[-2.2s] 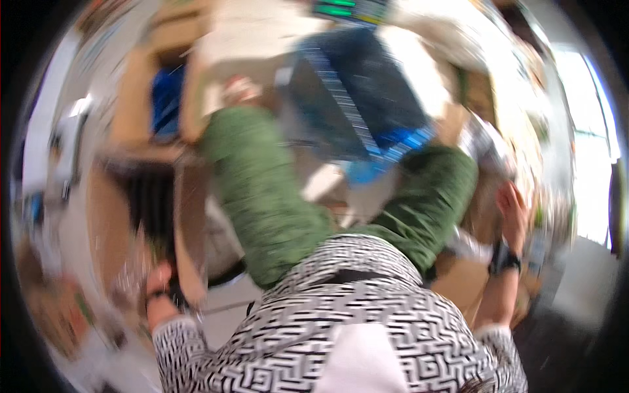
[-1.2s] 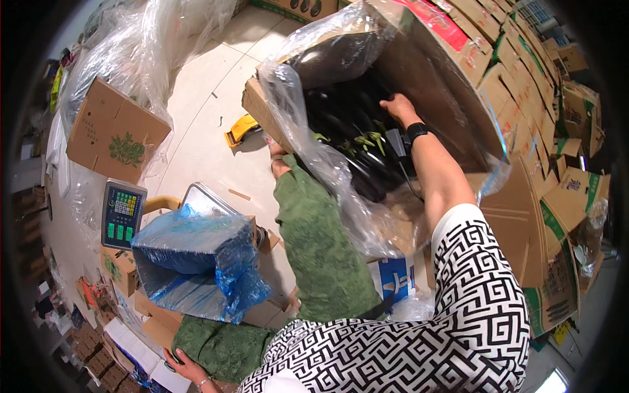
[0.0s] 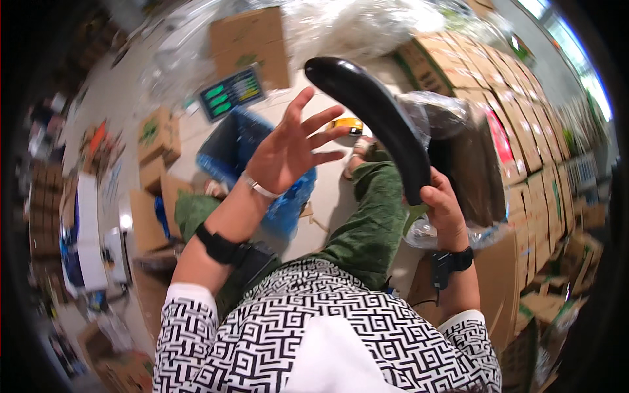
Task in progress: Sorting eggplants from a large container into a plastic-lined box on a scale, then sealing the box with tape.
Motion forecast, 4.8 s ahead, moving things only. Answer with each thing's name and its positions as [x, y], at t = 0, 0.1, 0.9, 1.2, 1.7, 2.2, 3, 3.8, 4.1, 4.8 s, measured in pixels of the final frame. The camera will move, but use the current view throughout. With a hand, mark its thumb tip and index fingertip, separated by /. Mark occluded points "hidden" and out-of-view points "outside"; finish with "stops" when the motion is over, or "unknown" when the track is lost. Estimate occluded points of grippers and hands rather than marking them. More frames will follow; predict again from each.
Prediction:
long curved dark eggplant: [385, 110] [321, 128] [260, 152] [282, 161] [287, 170] hidden hidden hidden hidden hidden
long dark eggplant: hidden hidden hidden hidden hidden hidden [441, 170] [472, 158] [430, 132] [270, 158]
left hand: [287, 111]/[321, 97] [257, 110]/[293, 102] [277, 224]/[279, 222] [278, 229]/[280, 230] [285, 233]/[284, 231] [298, 213]/[302, 179] [295, 224]/[305, 212] [306, 216]/[314, 207] [272, 191]/[277, 181] [214, 184]/[214, 169]
right hand: [423, 192]/[405, 168] [374, 191]/[363, 164] [261, 162]/[273, 171] [280, 173]/[296, 168] [300, 170]/[295, 156] [323, 87]/[322, 91] [448, 174]/[451, 170] [485, 189]/[464, 182] [459, 158]/[419, 155] [264, 173]/[281, 165]

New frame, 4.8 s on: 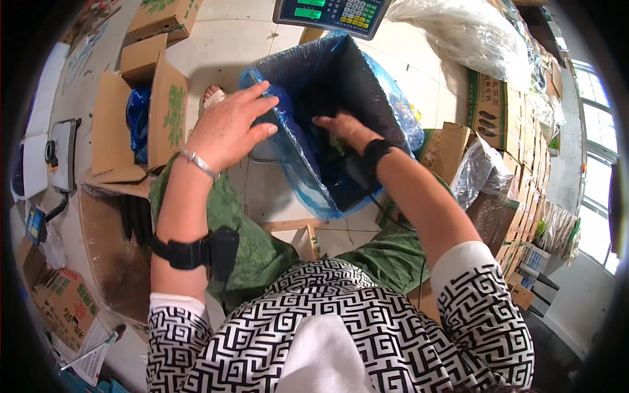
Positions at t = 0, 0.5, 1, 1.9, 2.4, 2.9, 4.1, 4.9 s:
long dark eggplant: [324, 106] [306, 114] [298, 117] hidden hidden hidden hidden hidden
long dark eggplant: hidden hidden hidden hidden [430, 227] [483, 247] [367, 140] [405, 158]
left hand: [268, 129]/[273, 101] [274, 128]/[278, 96] [282, 124]/[278, 92] [397, 183]/[403, 164] [358, 188]/[349, 171] [437, 233]/[436, 220] [238, 119]/[256, 111] [379, 221]/[378, 181]
right hand: [312, 123]/[330, 118] [307, 131]/[318, 107] [305, 116]/[297, 97] [455, 231]/[458, 231] [425, 242]/[440, 240] [491, 274]/[478, 262] [381, 146]/[378, 136] [441, 197]/[427, 167]

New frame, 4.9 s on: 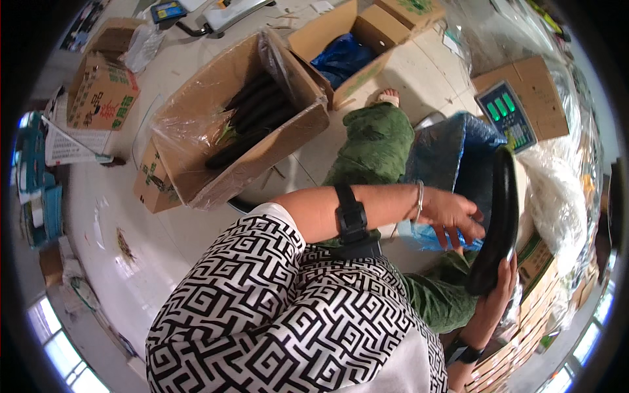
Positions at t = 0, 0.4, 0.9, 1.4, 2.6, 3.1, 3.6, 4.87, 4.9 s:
long dark eggplant: [501, 222] [270, 49] [210, 103] [231, 139] hidden hidden hidden hidden hidden
long dark eggplant: hidden hidden hidden hidden hidden [448, 281] [475, 317] [266, 83] [261, 86]
left hand: [483, 236]/[477, 227] [291, 61]/[297, 46] [216, 133]/[205, 114] [207, 152]/[209, 143] [488, 239]/[498, 238] [480, 209]/[482, 202] [487, 264]/[488, 261] [239, 87]/[272, 75] [237, 87]/[266, 78]
right hand: [510, 253]/[505, 239] [426, 223]/[443, 183] [494, 209]/[490, 200] [511, 317]/[512, 313] [465, 314]/[472, 304] [434, 296]/[430, 297] [477, 334]/[469, 338] [492, 229]/[485, 219] [494, 228]/[486, 219]

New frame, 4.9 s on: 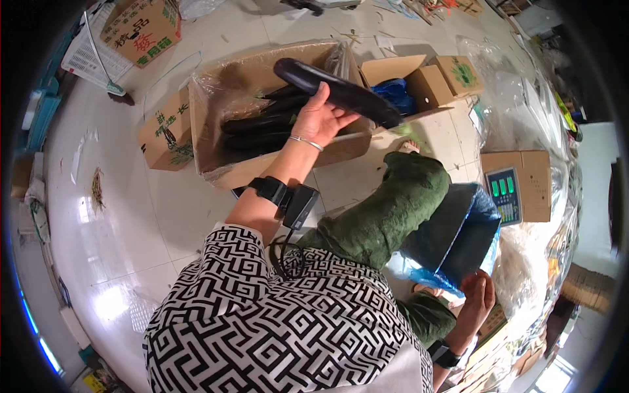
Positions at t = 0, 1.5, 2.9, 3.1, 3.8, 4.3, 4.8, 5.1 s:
long dark eggplant: hidden hidden hidden [410, 318] [461, 367] [471, 290] [454, 149] [277, 64]
left hand: [321, 82]/[345, 88] [331, 108]/[327, 105] [416, 341]/[423, 332] [416, 342]/[423, 333] [476, 367]/[460, 369] [495, 265]/[481, 292] [458, 162]/[464, 147] [277, 85]/[279, 72]
right hand: [485, 280]/[479, 272] [472, 349]/[470, 344] [418, 331]/[415, 332] [406, 318]/[407, 320] [479, 376]/[475, 367] [454, 307]/[469, 295] [443, 233]/[462, 202] [457, 244]/[458, 233]

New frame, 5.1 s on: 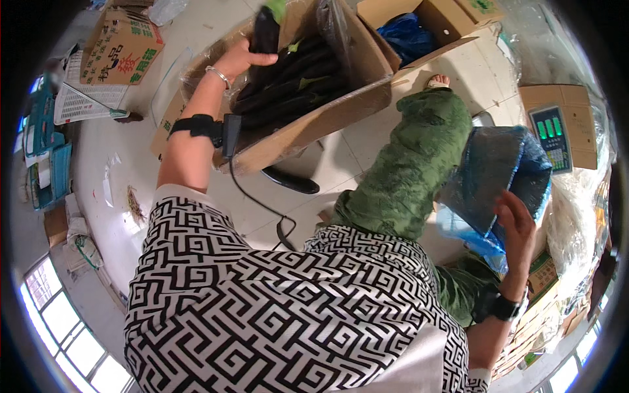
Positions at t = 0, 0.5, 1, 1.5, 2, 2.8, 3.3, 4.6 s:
long dark eggplant: [265, 33] [270, 75] hidden hidden hidden hidden hidden hidden
slender curved dark eggplant: hidden hidden hidden hidden hidden hidden [480, 281] [542, 257]
left hand: [273, 55]/[272, 40] [259, 94]/[253, 76] [280, 29]/[281, 25] [489, 312]/[496, 319] [469, 282]/[480, 273] [463, 291]/[471, 276] [461, 288]/[468, 275] [526, 141]/[530, 127]
right hand: [504, 207]/[505, 192] [526, 282]/[524, 279] [496, 336]/[496, 331] [430, 287]/[447, 285] [476, 323]/[477, 323] [470, 279]/[471, 281] [472, 286]/[471, 287] [529, 277]/[525, 270]

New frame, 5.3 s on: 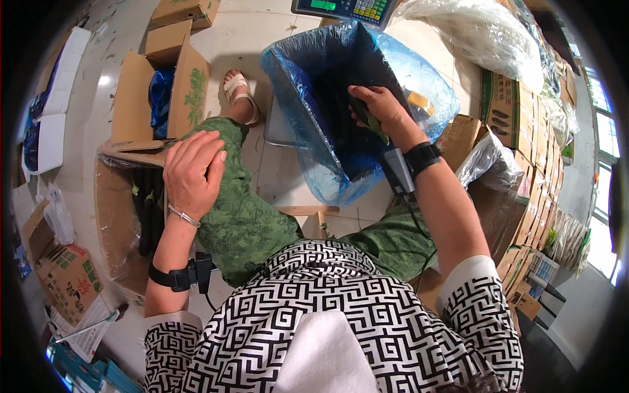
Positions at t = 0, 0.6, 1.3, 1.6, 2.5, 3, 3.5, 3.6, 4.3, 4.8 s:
slender curved dark eggplant: [356, 96] [335, 105] [340, 113] [345, 114] hidden hidden hidden hidden hidden hidden
thick dark purple eggplant: hidden hidden hidden hidden hidden hidden [439, 161] [438, 161] [504, 218] [363, 162]
left hand: [220, 151]/[219, 142] [225, 155]/[225, 148] [220, 160]/[220, 153] [221, 160]/[222, 154] [239, 136]/[240, 118] [214, 124]/[214, 103] [219, 123]/[218, 104] [220, 123]/[219, 103] [417, 150]/[416, 135] [333, 214]/[360, 155]
right hand: [350, 91]/[354, 103] [333, 115]/[346, 104] [353, 132]/[355, 115] [356, 133]/[364, 117] [510, 192]/[507, 184] [450, 153]/[444, 150] [429, 174]/[435, 176] [430, 175]/[437, 176] [505, 270]/[495, 249] [460, 171]/[484, 138]

